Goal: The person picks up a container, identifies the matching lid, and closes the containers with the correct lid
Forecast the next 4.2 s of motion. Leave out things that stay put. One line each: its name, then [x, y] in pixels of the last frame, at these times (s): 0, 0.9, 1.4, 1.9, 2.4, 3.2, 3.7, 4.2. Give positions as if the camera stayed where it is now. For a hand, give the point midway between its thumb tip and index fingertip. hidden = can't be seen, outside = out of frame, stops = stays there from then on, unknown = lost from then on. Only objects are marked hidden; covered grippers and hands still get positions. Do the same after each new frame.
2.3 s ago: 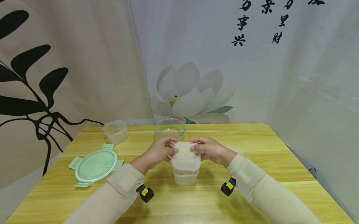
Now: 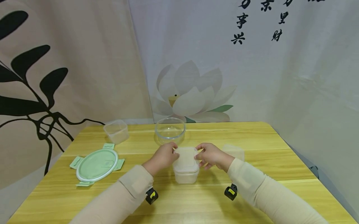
left hand: [175, 152] [175, 154] [174, 155] [173, 159] [173, 161] [174, 164] stops
right hand: [191, 154] [191, 156] [192, 156] [192, 156] [192, 160] [192, 163] stops

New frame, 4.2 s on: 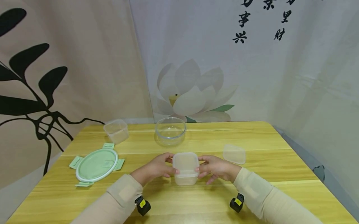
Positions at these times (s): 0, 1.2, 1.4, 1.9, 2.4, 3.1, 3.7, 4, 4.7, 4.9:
left hand: [175, 165] [173, 156] [173, 156] [172, 158] [176, 156] [176, 156] [171, 162] [172, 165] stops
right hand: [192, 164] [192, 156] [192, 156] [191, 156] [187, 155] [187, 155] [193, 160] stops

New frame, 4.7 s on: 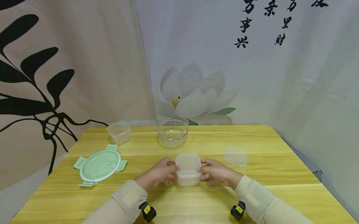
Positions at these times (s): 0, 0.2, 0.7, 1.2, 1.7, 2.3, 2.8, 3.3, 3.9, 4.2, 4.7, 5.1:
translucent square plastic lid: [188, 164] [189, 162] [194, 162] [195, 161] [194, 162] [197, 162] [202, 160] [211, 160] [222, 160] [228, 159] [239, 162] [247, 164]
translucent square plastic container: [188, 177] [189, 176] [194, 175] [195, 174] [195, 175] [197, 175] [202, 174] [210, 173] [221, 172] [228, 173] [238, 175] [246, 177]
left hand: [175, 167] [176, 165] [181, 163] [183, 162] [182, 162] [185, 162] [190, 160] [199, 158] [210, 158] [216, 158] [226, 160] [233, 162]
right hand: [195, 165] [195, 164] [199, 162] [200, 163] [200, 163] [202, 162] [208, 160] [217, 159] [228, 159] [234, 158] [245, 162] [253, 163]

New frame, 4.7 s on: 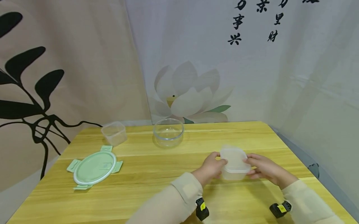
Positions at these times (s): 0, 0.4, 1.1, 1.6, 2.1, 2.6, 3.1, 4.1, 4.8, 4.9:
translucent square plastic lid: [235, 159] [243, 160] [253, 159] [257, 161] [260, 162] [261, 161] stops
translucent square plastic container: [234, 172] [241, 173] [252, 172] [256, 173] [259, 174] [260, 172] [261, 171] [257, 169] stops
left hand: [222, 158] [229, 159] [240, 159] [244, 162] [246, 163] [248, 163] [248, 162] [226, 151] [195, 140] [191, 139]
right hand: [240, 159] [248, 159] [258, 157] [262, 160] [264, 161] [265, 160] [266, 159] [274, 145] [254, 131] [251, 129]

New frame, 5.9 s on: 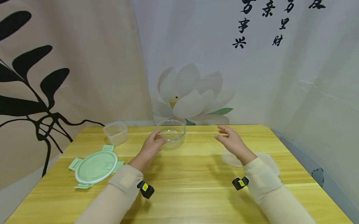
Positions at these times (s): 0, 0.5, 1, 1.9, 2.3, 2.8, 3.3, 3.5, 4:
left hand: [161, 135] [152, 134] [150, 133] [153, 133] [156, 134] [160, 136] stops
right hand: [213, 131] [200, 130] [193, 130] [184, 132] [183, 133] [181, 133] [179, 134] [179, 134] [182, 132]

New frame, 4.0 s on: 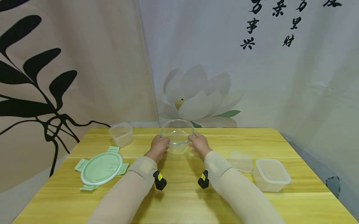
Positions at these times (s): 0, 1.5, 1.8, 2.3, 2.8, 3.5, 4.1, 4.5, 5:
round clear glass bowl: [178, 136] [183, 148] [183, 152] [184, 159] [184, 162] [184, 165] stops
left hand: [164, 138] [167, 152] [167, 157] [168, 164] [168, 166] [167, 170] stops
right hand: [188, 134] [195, 148] [195, 152] [195, 159] [196, 163] [196, 166] stops

